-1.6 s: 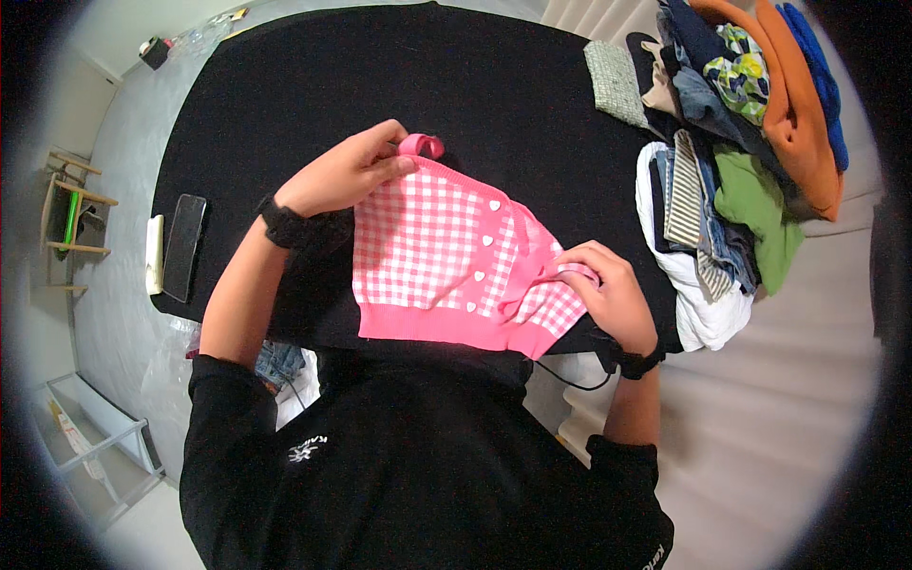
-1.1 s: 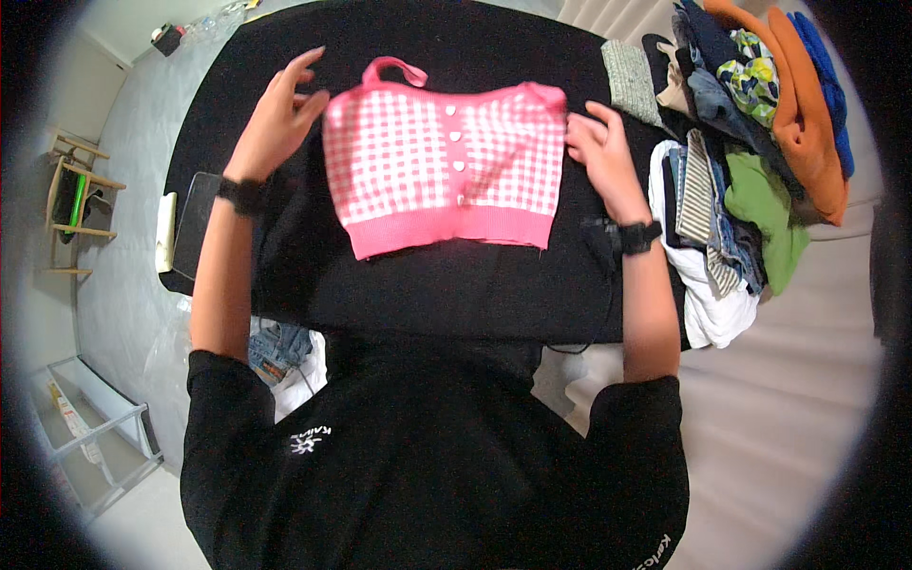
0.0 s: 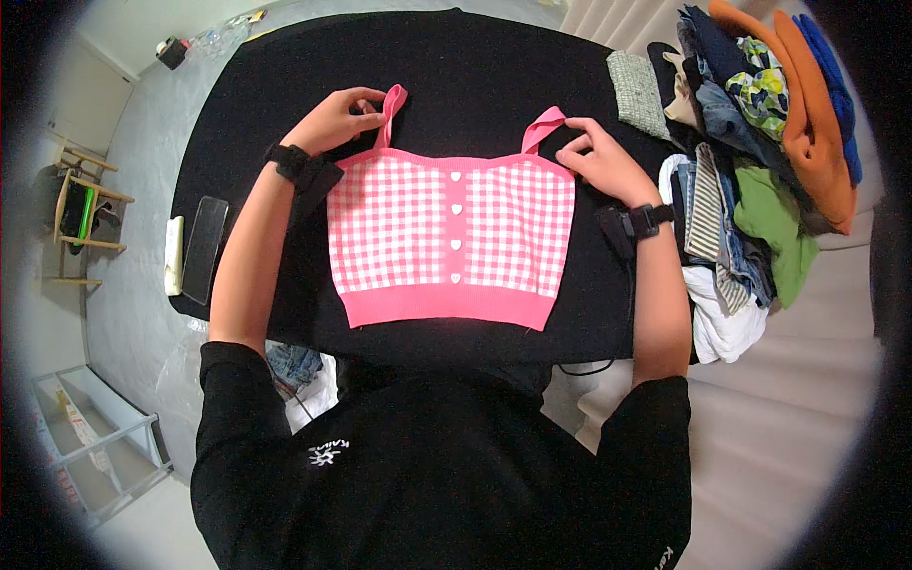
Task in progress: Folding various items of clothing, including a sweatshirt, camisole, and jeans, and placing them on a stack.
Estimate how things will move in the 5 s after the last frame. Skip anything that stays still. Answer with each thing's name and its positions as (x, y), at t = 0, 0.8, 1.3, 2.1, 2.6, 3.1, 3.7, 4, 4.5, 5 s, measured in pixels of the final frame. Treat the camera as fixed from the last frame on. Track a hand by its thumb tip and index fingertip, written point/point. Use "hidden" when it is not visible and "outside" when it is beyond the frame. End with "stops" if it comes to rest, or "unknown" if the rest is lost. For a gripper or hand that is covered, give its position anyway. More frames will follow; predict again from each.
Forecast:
left hand: (384, 115)/(384, 92) (374, 85)/(377, 98) (371, 91)/(392, 75) (367, 80)/(381, 67) (362, 81)/(372, 65) (357, 88)/(374, 79) (350, 107)/(356, 111) (349, 162)/(349, 168) (351, 152)/(340, 168) (344, 164)/(344, 164)
right hand: (561, 147)/(567, 123) (541, 91)/(544, 88) (556, 94)/(543, 78) (552, 89)/(536, 74) (545, 92)/(533, 77) (536, 96)/(531, 79) (554, 87)/(551, 76) (559, 135)/(556, 124) (573, 154)/(566, 161) (579, 153)/(575, 157)

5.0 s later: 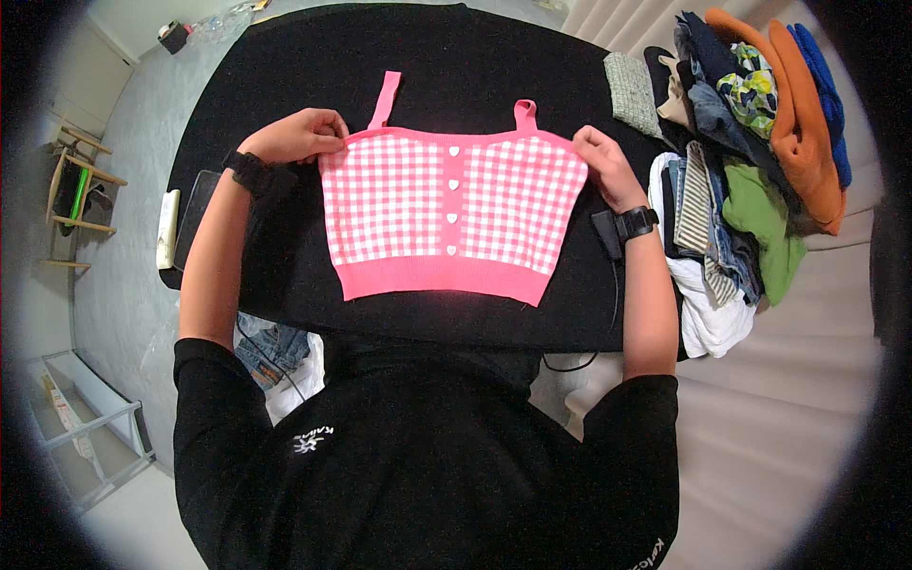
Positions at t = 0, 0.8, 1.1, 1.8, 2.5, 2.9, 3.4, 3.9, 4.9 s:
pink gingham camisole: (452, 211) (452, 211) (453, 210) (449, 215) (447, 216) (447, 217) (447, 224) (446, 225) (443, 239)
left hand: (345, 143)/(345, 143) (345, 123)/(348, 126) (346, 121)/(350, 124) (320, 140)/(324, 137) (353, 291)/(347, 262) (335, 301)/(350, 278) (322, 305)/(342, 287) (307, 253)/(318, 250) (330, 161)/(320, 169)
right hand: (574, 143)/(571, 147) (519, 100)/(524, 86) (520, 100)/(524, 90) (564, 139)/(561, 130) (534, 307)/(543, 281) (546, 311)/(543, 288) (557, 329)/(543, 304) (567, 306)/(554, 295) (551, 181)/(556, 177)

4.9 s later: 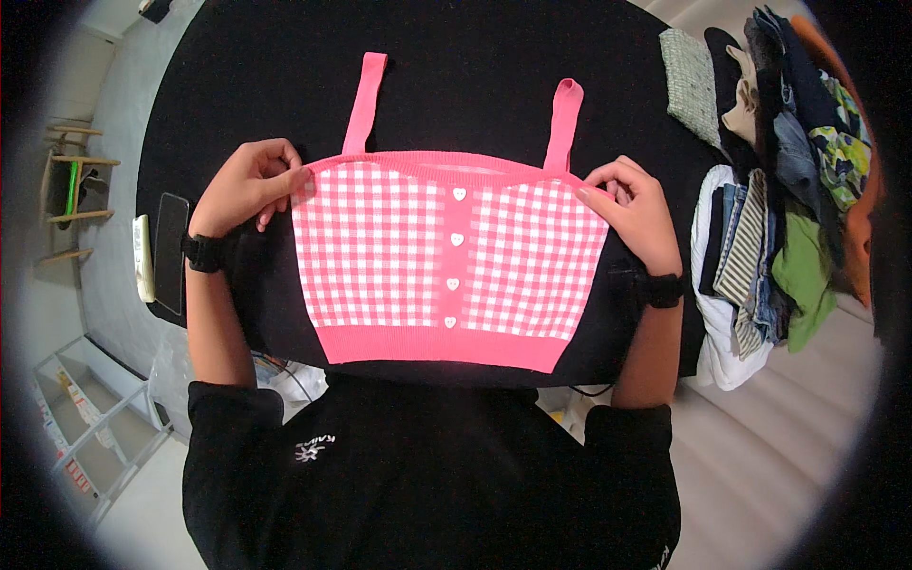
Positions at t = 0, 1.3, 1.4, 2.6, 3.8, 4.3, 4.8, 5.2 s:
pink gingham camisole: (449, 256) (449, 252) (449, 252) (448, 223) (451, 236) (449, 249) (449, 245) (444, 254)
left hand: (305, 172)/(295, 181) (307, 171)/(299, 178) (309, 171)/(299, 178) (375, 56)/(369, 49) (366, 212)/(381, 152) (301, 287)/(268, 234) (326, 288)/(320, 252) (320, 277)/(325, 254)
right hand: (584, 195)/(591, 188) (601, 204)/(603, 198) (600, 204)/(603, 198) (569, 84)/(578, 80) (544, 221)/(552, 168) (574, 318)/(606, 265) (607, 239)/(629, 206) (561, 182)/(592, 124)

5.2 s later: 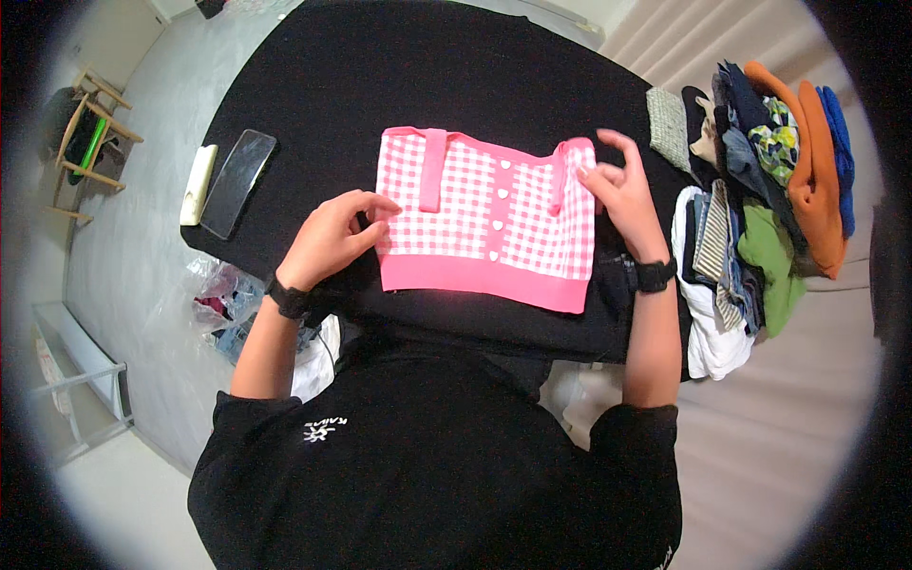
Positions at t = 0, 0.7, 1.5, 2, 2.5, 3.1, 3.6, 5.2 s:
pink gingham camisole: (487, 221) (436, 209) (440, 206) (437, 213) (432, 217) (438, 212) (448, 220) (528, 252)
left hand: (381, 225)/(388, 209) (425, 259)/(396, 273) (387, 270)/(386, 262) (407, 259)/(376, 264) (378, 275)/(363, 285) (373, 258)/(387, 237) (384, 271)/(390, 252) (448, 182)/(459, 162)
right hand: (578, 169)/(597, 138) (431, 144)/(435, 122) (463, 129)/(473, 132) (414, 152)/(403, 131) (393, 147)/(393, 131) (487, 236)/(491, 189) (483, 271)/(487, 253) (523, 231)/(526, 216)

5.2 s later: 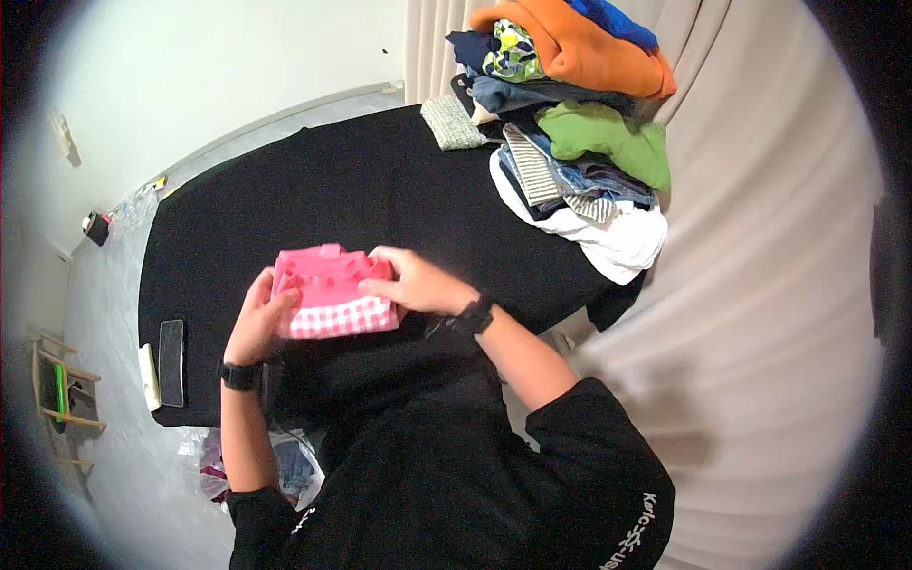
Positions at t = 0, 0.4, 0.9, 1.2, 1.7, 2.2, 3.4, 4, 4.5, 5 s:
pink gingham camisole: (335, 292) (462, 163) (479, 164) (471, 167) stops
light blue jeans: (294, 463) (294, 463) (294, 463) (294, 463) (294, 463) (280, 476) (281, 473) (289, 474) (273, 477) (252, 494)
left hand: (290, 285)/(295, 267) (308, 256)/(313, 249) (307, 257)/(312, 255) (307, 258)/(313, 256) (314, 382)/(325, 381) (287, 502)/(277, 515) (282, 483)/(267, 496) (281, 484)/(278, 497) (250, 476)/(254, 487) (208, 507)/(210, 509)
right hand: (358, 284)/(360, 273) (473, 168)/(476, 162) (489, 170)/(506, 164) (466, 194)/(499, 165) (402, 199)/(395, 178) (337, 245)/(337, 275) (335, 260)/(337, 276) stops

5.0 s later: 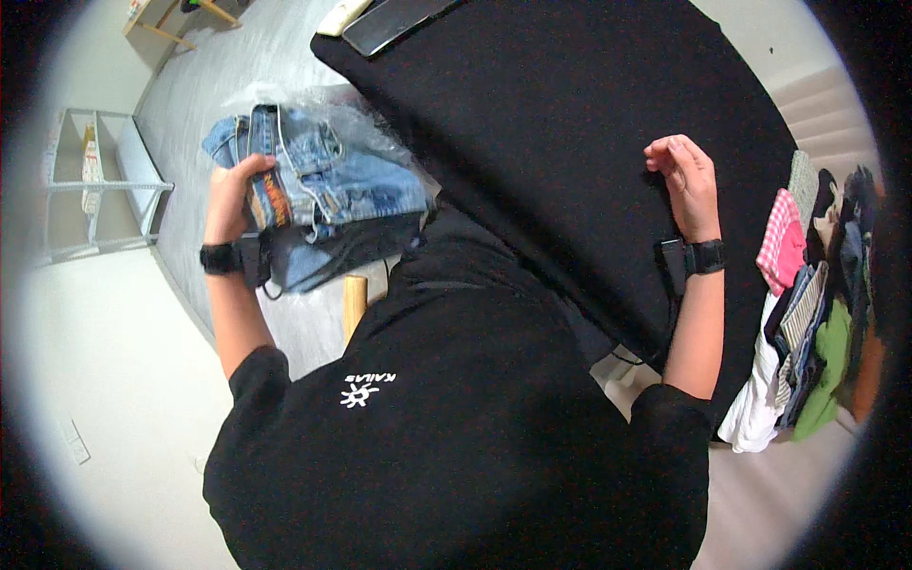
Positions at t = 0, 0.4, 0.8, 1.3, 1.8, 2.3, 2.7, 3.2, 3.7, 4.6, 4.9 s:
light blue jeans: (325, 188) (324, 222) (196, 229) outside (620, 92) (660, 72) (736, 88) (687, 151) (723, 161) (636, 138) (679, 150)
left hand: (267, 161)/(267, 164) (271, 198)/(267, 193) (131, 250)/(122, 233) unknown
right hand: (672, 140)/(654, 149) (666, 140)/(647, 150) (662, 142)/(643, 152) (710, 140)/(677, 132) (750, 155)/(748, 139) (619, 136)/(674, 70) (734, 129)/(790, 131) (774, 280)/(782, 279) (773, 280)/(783, 278) (773, 325)/(773, 317) (807, 307)/(811, 301)

